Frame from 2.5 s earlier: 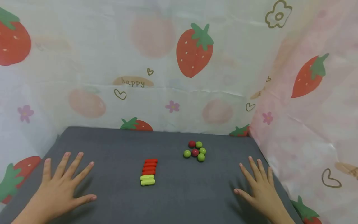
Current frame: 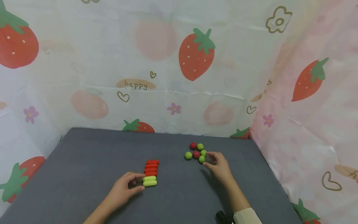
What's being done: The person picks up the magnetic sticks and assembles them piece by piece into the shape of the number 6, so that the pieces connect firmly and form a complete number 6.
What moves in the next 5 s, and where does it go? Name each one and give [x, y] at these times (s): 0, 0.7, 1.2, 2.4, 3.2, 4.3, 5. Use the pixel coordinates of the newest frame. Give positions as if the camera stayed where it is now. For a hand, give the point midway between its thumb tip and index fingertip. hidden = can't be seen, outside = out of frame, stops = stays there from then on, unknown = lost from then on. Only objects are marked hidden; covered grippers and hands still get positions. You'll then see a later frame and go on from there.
yellow-green magnetic stick: [150, 184] [150, 184] [150, 184] [160, 168] [173, 163] [183, 168] [184, 169]
green magnetic ball: [202, 159] [202, 159] [202, 160] [200, 165] [196, 167] [192, 168] [193, 169]
left hand: [146, 176] [148, 179] [147, 181] [157, 166] [169, 159] [178, 162] [179, 164]
right hand: [201, 155] [199, 156] [198, 156] [196, 160] [193, 163] [189, 164] [189, 164]

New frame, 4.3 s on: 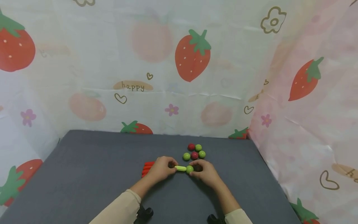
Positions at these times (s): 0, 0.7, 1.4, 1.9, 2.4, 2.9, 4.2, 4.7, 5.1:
yellow-green magnetic stick: [181, 169] [182, 170] [185, 171] [187, 172] [188, 172] [187, 172] [187, 171] [186, 171] [183, 170]
green magnetic ball: [190, 169] [191, 170] [194, 171] [196, 171] [197, 171] [196, 171] [195, 171] [195, 171] [192, 170]
green magnetic ball: [186, 157] [186, 157] [186, 157] [186, 157] [186, 157] [186, 156] [173, 165] [174, 168] [173, 169]
left hand: [176, 163] [177, 165] [180, 167] [180, 161] [181, 151] [185, 152] [174, 161] [174, 164] [173, 165]

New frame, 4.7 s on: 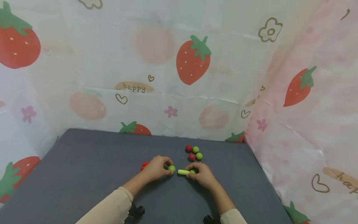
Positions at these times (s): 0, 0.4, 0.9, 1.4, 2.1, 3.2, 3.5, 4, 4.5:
yellow-green magnetic stick: [148, 180] [148, 180] [148, 180] [148, 180] [148, 180] [145, 181] [146, 181] [148, 182] [155, 179]
left hand: [172, 165] [171, 166] [170, 167] [170, 168] [159, 165] [145, 176] [145, 178] [147, 178] [153, 175]

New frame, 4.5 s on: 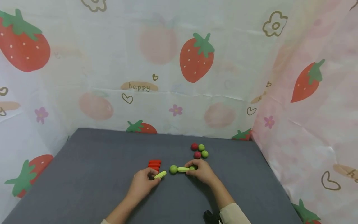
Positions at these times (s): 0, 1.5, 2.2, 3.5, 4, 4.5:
yellow-green magnetic stick: [160, 175] [170, 175] [172, 177] stops
left hand: [159, 173] [170, 173] [173, 174] stops
right hand: [183, 165] [184, 166] [183, 166] [201, 148] stops

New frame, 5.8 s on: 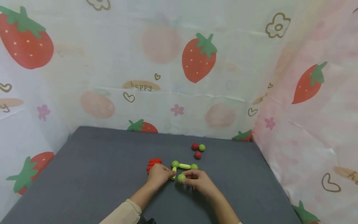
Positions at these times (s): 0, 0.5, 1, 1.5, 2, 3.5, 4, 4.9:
green magnetic ball: [181, 179] [176, 185] [175, 183] [174, 183] [175, 183] [174, 183] [174, 183] [172, 179]
red magnetic stick: [151, 172] [151, 172] [151, 172] [151, 172] [151, 172] [156, 174] [156, 176] [162, 186]
left hand: [173, 170] [173, 170] [174, 171] [173, 170] [159, 167] [153, 171] [155, 174] [159, 184]
right hand: [179, 173] [175, 179] [173, 177] [173, 177] [173, 178] [173, 177] [173, 177] [171, 174]

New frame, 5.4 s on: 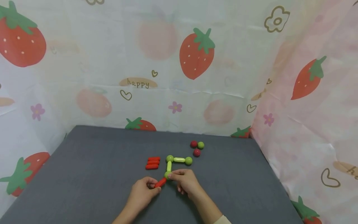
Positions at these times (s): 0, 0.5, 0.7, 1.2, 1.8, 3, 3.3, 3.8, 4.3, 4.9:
red magnetic stick: [161, 183] [163, 182] [165, 183] [166, 184] [168, 186] stops
left hand: [159, 182] [161, 183] [161, 184] [166, 185] stops
right hand: [167, 170] [167, 170] [167, 170] [167, 170] [167, 171] [195, 146] [194, 147] [193, 148] [196, 148] [191, 150]

